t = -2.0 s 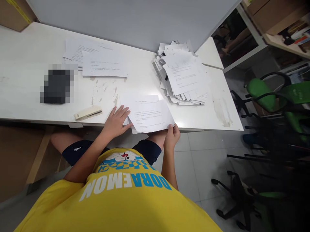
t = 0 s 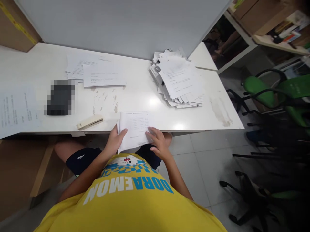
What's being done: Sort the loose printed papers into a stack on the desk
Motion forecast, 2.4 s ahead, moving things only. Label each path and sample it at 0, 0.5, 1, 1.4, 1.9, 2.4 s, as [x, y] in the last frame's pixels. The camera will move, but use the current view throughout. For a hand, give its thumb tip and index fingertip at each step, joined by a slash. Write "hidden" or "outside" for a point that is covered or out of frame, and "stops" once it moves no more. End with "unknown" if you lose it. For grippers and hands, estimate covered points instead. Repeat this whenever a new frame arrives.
white papers printed with a table: [134, 130] [145, 108] [139, 111] [129, 125] stops
cream stapler: [90, 122] [90, 122] [90, 122] [92, 122] [96, 118] [99, 119]
left hand: [128, 127]/[125, 122] [127, 127]/[117, 103] [121, 118]/[114, 105] [97, 129]/[91, 116] [100, 123]/[101, 112] [95, 125]/[105, 115]
right hand: [147, 146]/[146, 132] [158, 114]/[158, 110] [154, 117]/[152, 112] [144, 130]/[143, 128] [145, 129]/[144, 128] [145, 127]/[144, 124]

